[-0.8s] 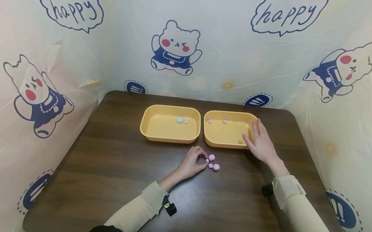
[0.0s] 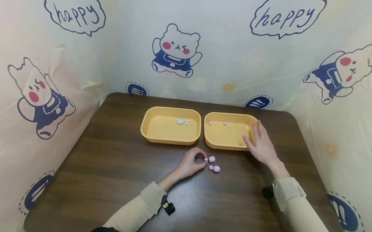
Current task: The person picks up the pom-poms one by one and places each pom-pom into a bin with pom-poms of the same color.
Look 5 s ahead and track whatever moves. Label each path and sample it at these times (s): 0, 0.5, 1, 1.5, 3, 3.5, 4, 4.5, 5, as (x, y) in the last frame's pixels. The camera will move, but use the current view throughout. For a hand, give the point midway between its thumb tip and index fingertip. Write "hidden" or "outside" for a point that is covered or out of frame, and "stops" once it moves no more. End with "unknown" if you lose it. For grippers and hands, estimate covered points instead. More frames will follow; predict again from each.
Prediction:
tiny pink pom-pom: (206, 159) (207, 158) (208, 157) (210, 146) (222, 123) (223, 120) (222, 118) (225, 128) (227, 137)
left hand: (202, 160) (203, 160) (204, 159) (206, 149) (217, 124) (218, 120) (218, 118) (216, 117) (215, 118)

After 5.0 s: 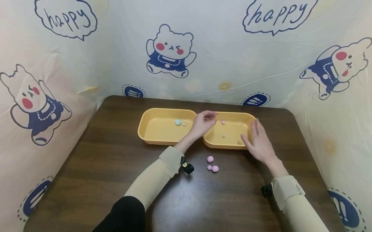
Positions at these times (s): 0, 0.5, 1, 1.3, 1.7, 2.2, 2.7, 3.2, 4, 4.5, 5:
left hand: (211, 117) (208, 127) (201, 140) (199, 147) (202, 152) (204, 157) (205, 159) stops

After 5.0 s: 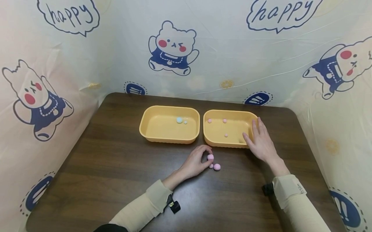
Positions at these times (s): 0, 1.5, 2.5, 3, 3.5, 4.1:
large pink pom-pom: (210, 157) (204, 153) (203, 150) (205, 146) (209, 143) (212, 136)
left hand: (207, 158) (201, 155) (201, 152) (203, 148) (206, 144) (209, 138)

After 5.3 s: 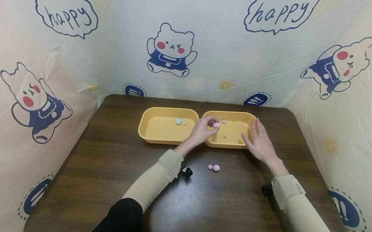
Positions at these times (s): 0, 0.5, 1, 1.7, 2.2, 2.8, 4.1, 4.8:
left hand: (214, 125) (214, 122) (214, 118) (213, 117) (212, 122) (207, 130) (200, 145) (204, 156)

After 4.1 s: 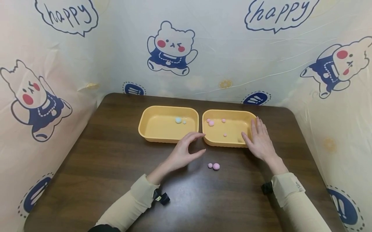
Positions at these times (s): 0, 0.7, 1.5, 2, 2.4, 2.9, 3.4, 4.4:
small pink pom-pom: (210, 166) (210, 166) (210, 166) (210, 165) (210, 164) (209, 163) (207, 161) (204, 150)
left hand: (200, 144) (204, 155) (207, 161) (208, 164) (207, 164) (207, 165) (206, 162) (203, 150)

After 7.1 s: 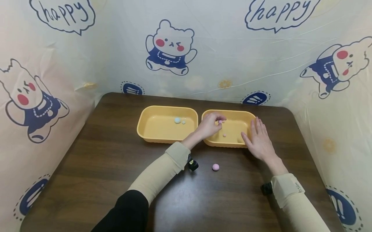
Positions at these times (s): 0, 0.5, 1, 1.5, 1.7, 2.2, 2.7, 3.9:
small pink pom-pom: (220, 122) (217, 123) (214, 125) (211, 127) stops
left hand: (218, 121) (217, 123) (216, 133) (217, 145) (216, 152) (213, 161) (213, 167) (213, 166)

